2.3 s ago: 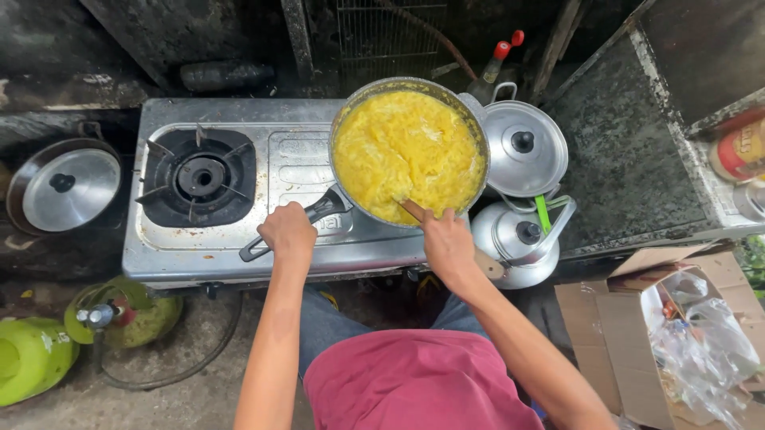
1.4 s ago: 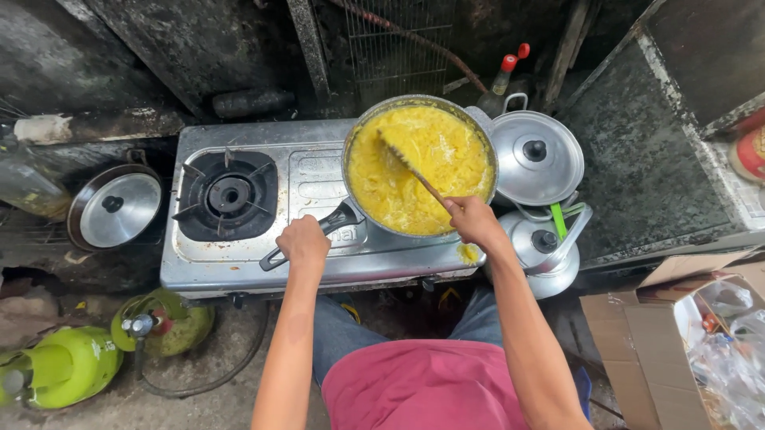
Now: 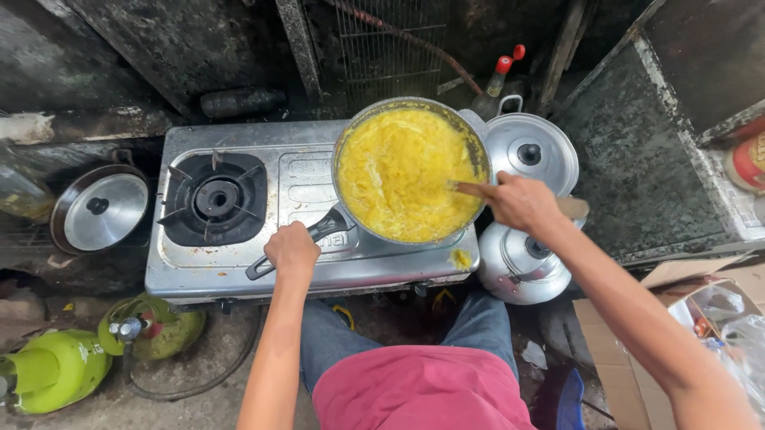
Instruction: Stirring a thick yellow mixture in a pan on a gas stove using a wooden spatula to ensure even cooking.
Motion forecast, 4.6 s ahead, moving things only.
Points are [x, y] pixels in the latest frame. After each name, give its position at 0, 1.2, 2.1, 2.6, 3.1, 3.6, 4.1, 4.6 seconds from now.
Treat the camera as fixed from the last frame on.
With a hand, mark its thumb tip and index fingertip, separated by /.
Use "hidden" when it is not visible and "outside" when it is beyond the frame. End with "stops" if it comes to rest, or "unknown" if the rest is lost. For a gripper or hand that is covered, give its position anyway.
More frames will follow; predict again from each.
wooden spatula: [502, 195] [500, 181] [492, 218] [453, 216] [458, 201] [532, 185] [526, 158] [482, 147]
right hand: [484, 203]/[478, 198] [527, 189]/[518, 183] [472, 230]/[470, 222] [449, 221]/[446, 212] [465, 199]/[455, 206] [550, 200]/[542, 185] [516, 161]/[511, 148] [469, 154]/[468, 144]

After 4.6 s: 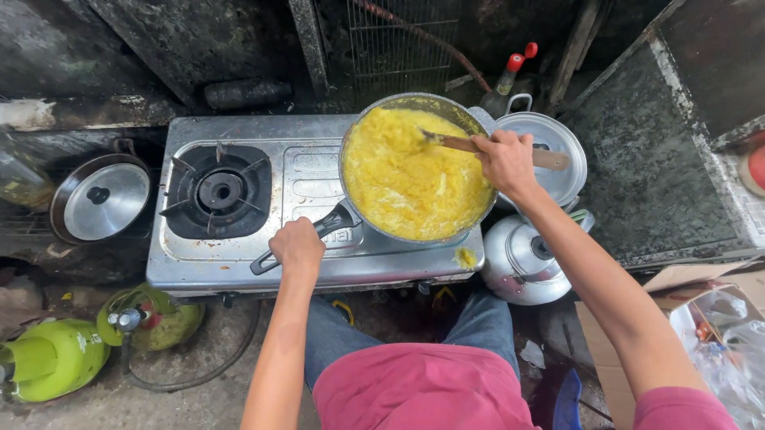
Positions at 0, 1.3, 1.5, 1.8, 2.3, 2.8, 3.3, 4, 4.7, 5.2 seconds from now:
wooden spatula: [490, 147] [522, 221] [481, 242] [444, 228] [459, 217] [531, 248] [440, 227] [453, 205] [550, 206] [498, 161]
right hand: [477, 153]/[476, 143] [502, 231]/[504, 228] [467, 245]/[471, 244] [436, 231]/[437, 226] [469, 219]/[460, 227] [526, 253]/[526, 252] [427, 226]/[423, 223] [457, 205]/[451, 202] [546, 214]/[549, 199] [478, 158]/[479, 154]

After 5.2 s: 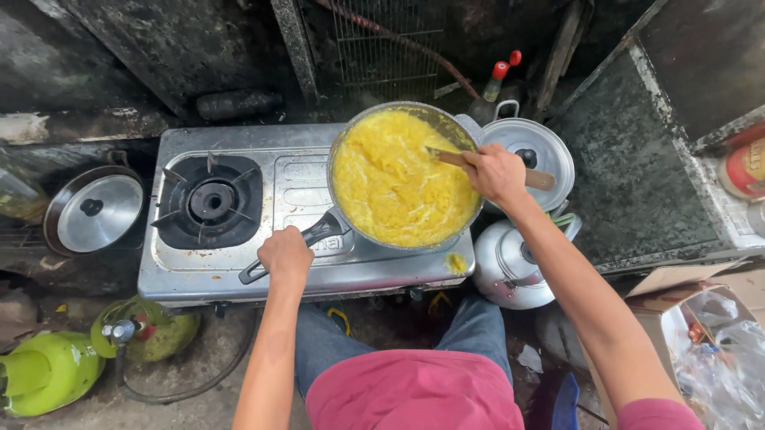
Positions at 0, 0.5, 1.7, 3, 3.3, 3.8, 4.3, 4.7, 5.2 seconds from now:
wooden spatula: [484, 166] [470, 182] [514, 215] [483, 203] [536, 203] [510, 160] [461, 150] [490, 170] [471, 83]
right hand: [464, 164]/[465, 159] [477, 185]/[469, 178] [493, 223]/[493, 211] [495, 203]/[484, 208] [538, 205]/[530, 204] [500, 161]/[498, 163] [456, 152]/[455, 149] [507, 174]/[488, 169] [474, 74]/[468, 88]

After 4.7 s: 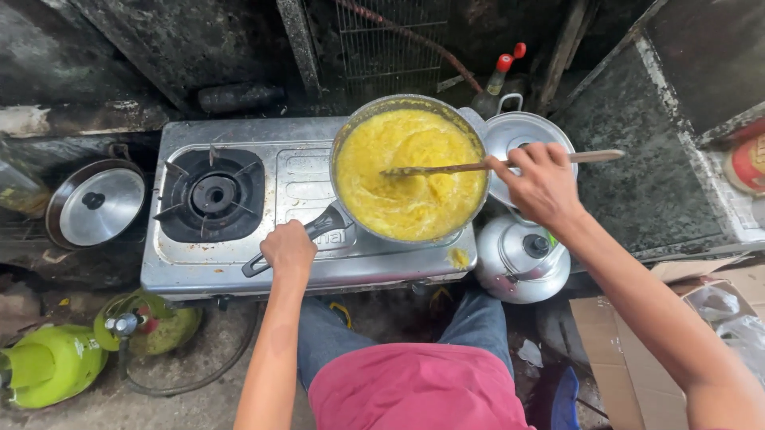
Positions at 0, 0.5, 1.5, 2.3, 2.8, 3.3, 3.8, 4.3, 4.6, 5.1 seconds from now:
wooden spatula: [496, 165] [479, 76] [542, 116] [503, 63] [547, 138] [511, 128] [511, 119] [529, 102] [549, 151] [533, 203]
right hand: [514, 169]/[495, 163] [482, 66]/[475, 81] [538, 114]/[537, 119] [506, 59]/[503, 62] [547, 140]/[542, 135] [501, 134]/[504, 145] [504, 130]/[503, 132] [517, 107]/[526, 117] [540, 154]/[540, 162] [524, 208]/[524, 213]

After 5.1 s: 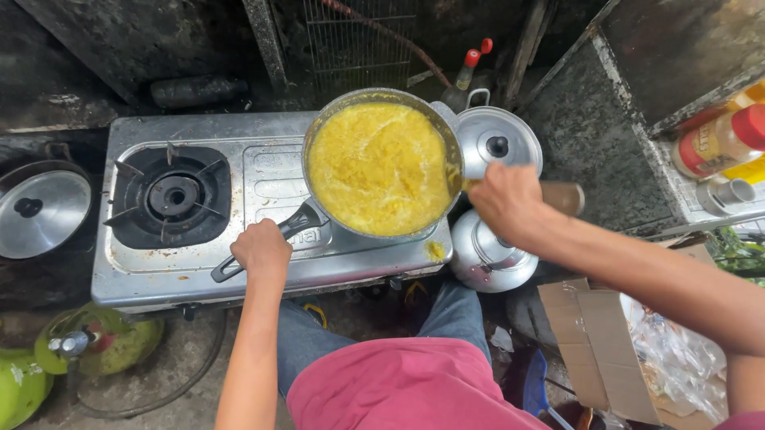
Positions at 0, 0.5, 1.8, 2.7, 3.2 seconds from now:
wooden spatula: [504, 191] [516, 130] [490, 195] [464, 192] [492, 198]
right hand: [496, 197]/[496, 202] [509, 140]/[508, 137] [493, 196]/[491, 206] [445, 194]/[449, 181] [503, 201]/[493, 198]

